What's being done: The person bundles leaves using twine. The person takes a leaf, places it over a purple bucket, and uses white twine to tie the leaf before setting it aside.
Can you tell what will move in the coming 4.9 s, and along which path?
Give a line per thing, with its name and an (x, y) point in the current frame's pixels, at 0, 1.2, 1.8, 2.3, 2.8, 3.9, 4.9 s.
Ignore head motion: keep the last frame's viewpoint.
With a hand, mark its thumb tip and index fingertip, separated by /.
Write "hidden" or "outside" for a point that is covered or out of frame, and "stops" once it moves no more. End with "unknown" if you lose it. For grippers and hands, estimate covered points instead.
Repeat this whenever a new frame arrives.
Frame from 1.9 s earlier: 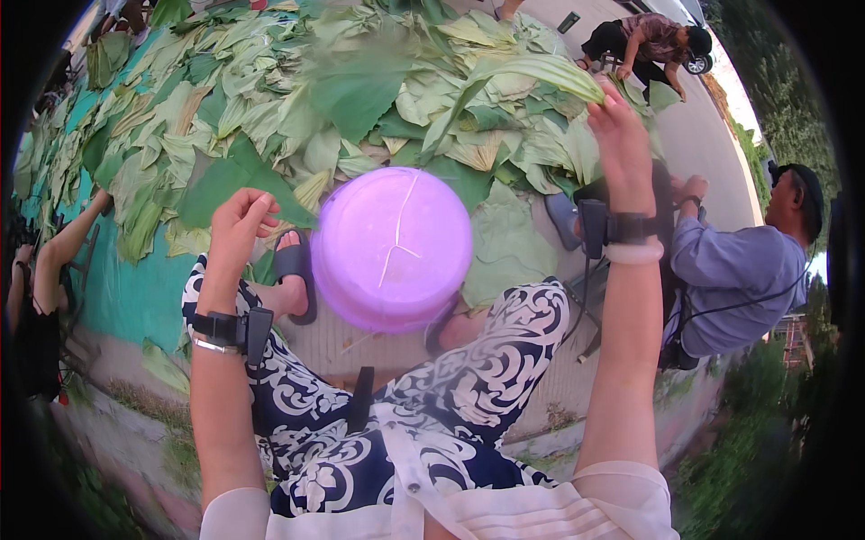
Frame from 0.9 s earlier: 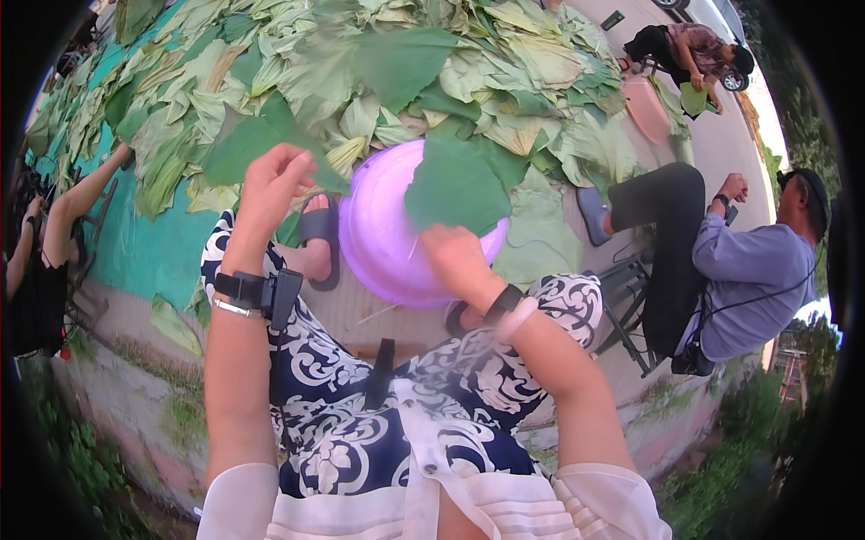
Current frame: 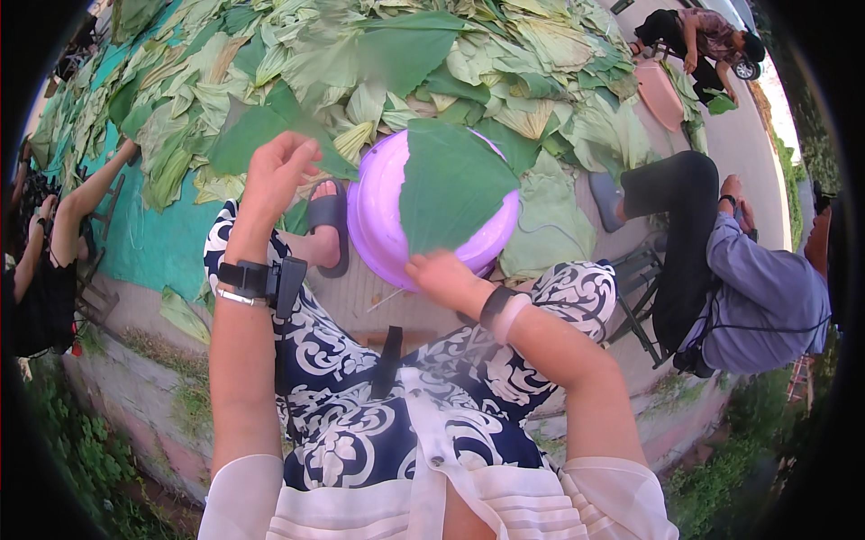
right hand: (421, 286)/(416, 271) (410, 232)/(418, 223) (386, 209)/(380, 194) (442, 154)/(435, 147) (466, 149)/(454, 165) (415, 211)/(419, 206) (417, 213)/(425, 210)

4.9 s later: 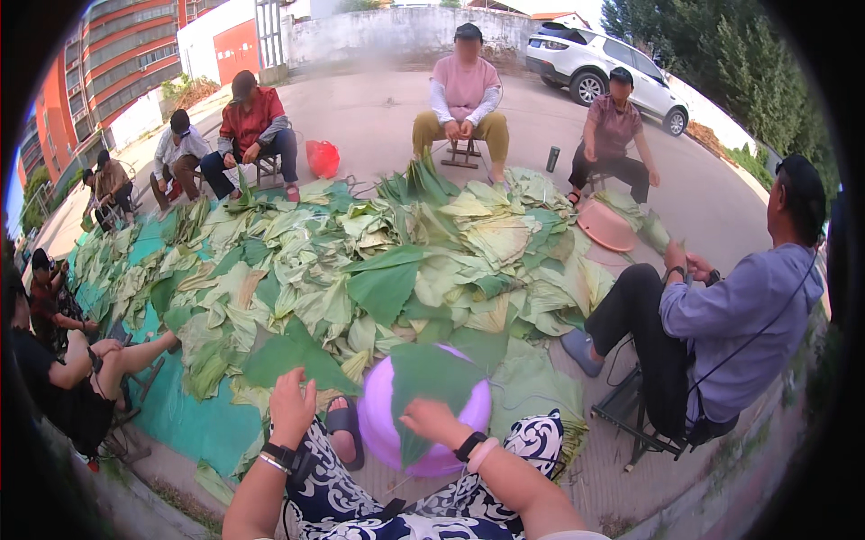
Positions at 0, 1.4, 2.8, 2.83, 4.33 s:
right hand: (402, 415)/(410, 412) (395, 424)/(400, 420) (580, 436)/(575, 436) (582, 441)/(576, 441) (577, 448)/(585, 445)

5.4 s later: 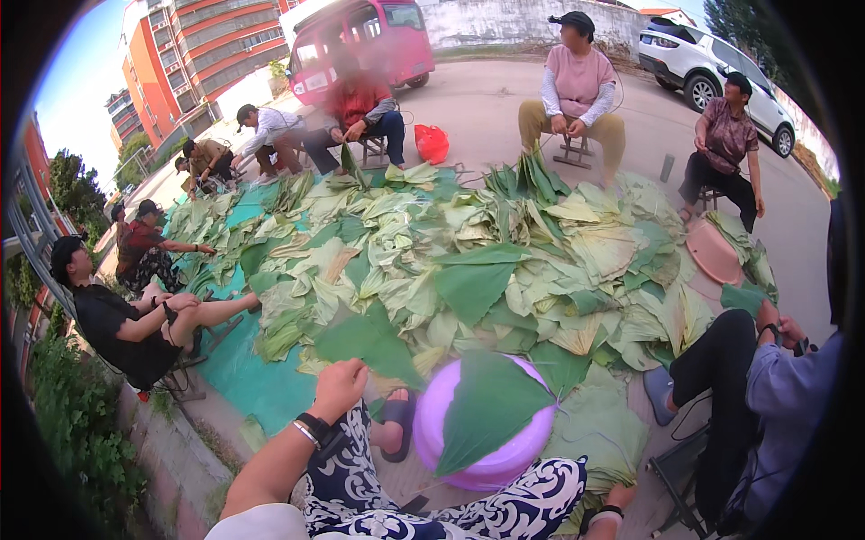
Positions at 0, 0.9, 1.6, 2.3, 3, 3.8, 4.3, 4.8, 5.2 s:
light green ribbed leaf: hidden hidden hidden (610, 418) (616, 433) (614, 436) (614, 427) (608, 416) (616, 399)
right hand: (620, 482)/(633, 478) (642, 469)/(642, 471) (648, 452)/(645, 454) (658, 445)/(659, 441) (656, 473)/(660, 470) (641, 479)/(642, 474) (644, 466)/(639, 469) (659, 432)/(656, 432) (687, 381)/(685, 381)

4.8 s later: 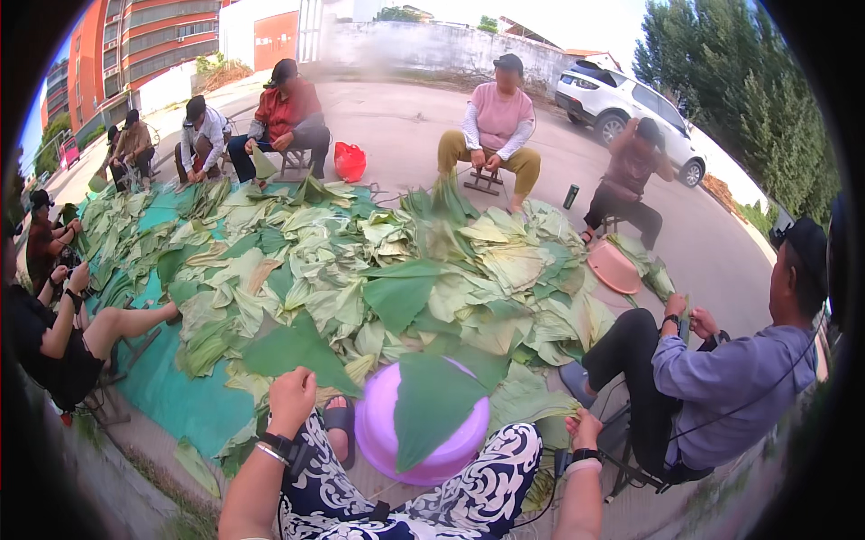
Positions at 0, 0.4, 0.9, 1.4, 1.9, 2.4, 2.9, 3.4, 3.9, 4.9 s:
light green ribbed leaf: (530, 401) (537, 383) (543, 343) (502, 325) (449, 341) (463, 346) (465, 348) (456, 348) (554, 373) (475, 359)
left hand: (311, 373)/(308, 374) (312, 372)/(309, 373) (317, 370)/(313, 371) (315, 371)/(312, 372) (317, 371)/(314, 373) (302, 367)/(305, 363) outside outside outside (336, 398)/(359, 403)
right hand: (580, 406)/(577, 407) (598, 360)/(595, 360) (610, 320)/(605, 321) (596, 299)/(586, 295) (549, 302)/(536, 304) (559, 309)/(544, 304) (555, 323)/(540, 320) (551, 320)/(539, 320) (686, 340)/(672, 339) (478, 384)/(481, 370)

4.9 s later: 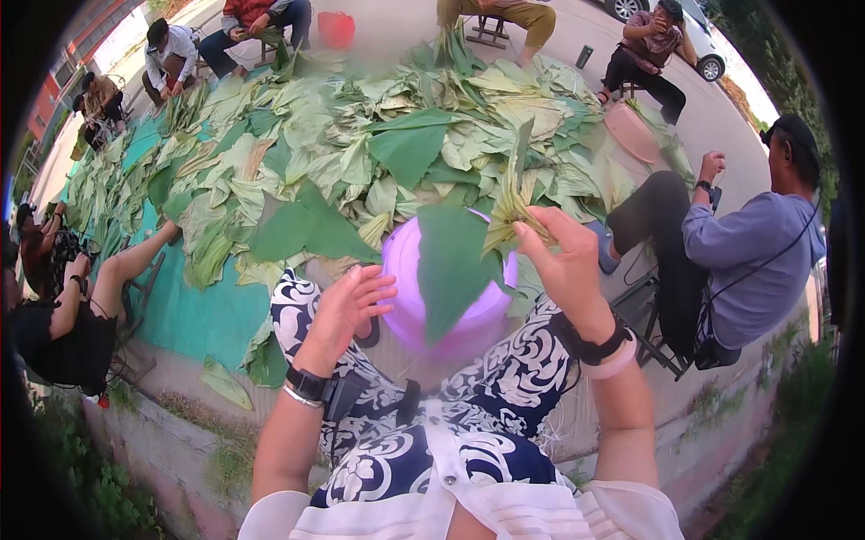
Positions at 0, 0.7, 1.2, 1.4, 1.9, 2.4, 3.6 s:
light green ribbed leaf: (511, 202) (435, 203) (456, 269) (455, 271) (456, 266) stops
left hand: (354, 265)/(380, 267) (412, 237)/(413, 223) (434, 298)/(437, 294) (432, 300)/(435, 295) (428, 304)/(430, 304) (405, 295)/(407, 294) (402, 288)/(400, 289)
right hand: (523, 228)/(525, 211) (534, 318)/(531, 313) (550, 464)/(554, 465) (536, 480)/(538, 481) (536, 452)/(534, 457) (504, 481)/(498, 484) (623, 453)/(623, 457)

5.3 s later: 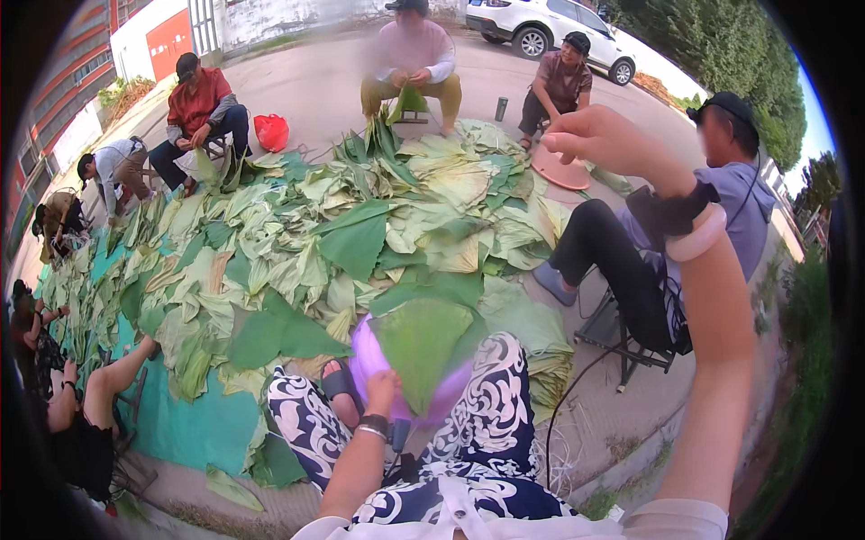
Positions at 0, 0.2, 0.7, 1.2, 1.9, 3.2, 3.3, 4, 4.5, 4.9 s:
dark green leaf: (468, 340) (468, 340) (468, 340) (468, 340) (482, 315) (422, 293) (422, 293) (422, 295) (465, 339) (465, 339)
left hand: (389, 370)/(392, 370) (382, 364)/(387, 362) (258, 335)/(253, 327) (274, 348)/(266, 341) (268, 352)/(264, 351) (268, 350)/(262, 352) (268, 350)/(262, 352) (271, 348)/(263, 352) stops
right hand: (547, 140)/(556, 150) (548, 214)/(554, 216) (553, 320)/(557, 330) (461, 300)/(461, 301) (436, 338)/(439, 331) (436, 342)/(438, 338) (436, 342)/(438, 338) (437, 335)/(439, 330) (577, 308)/(572, 305) (576, 354)/(573, 354)

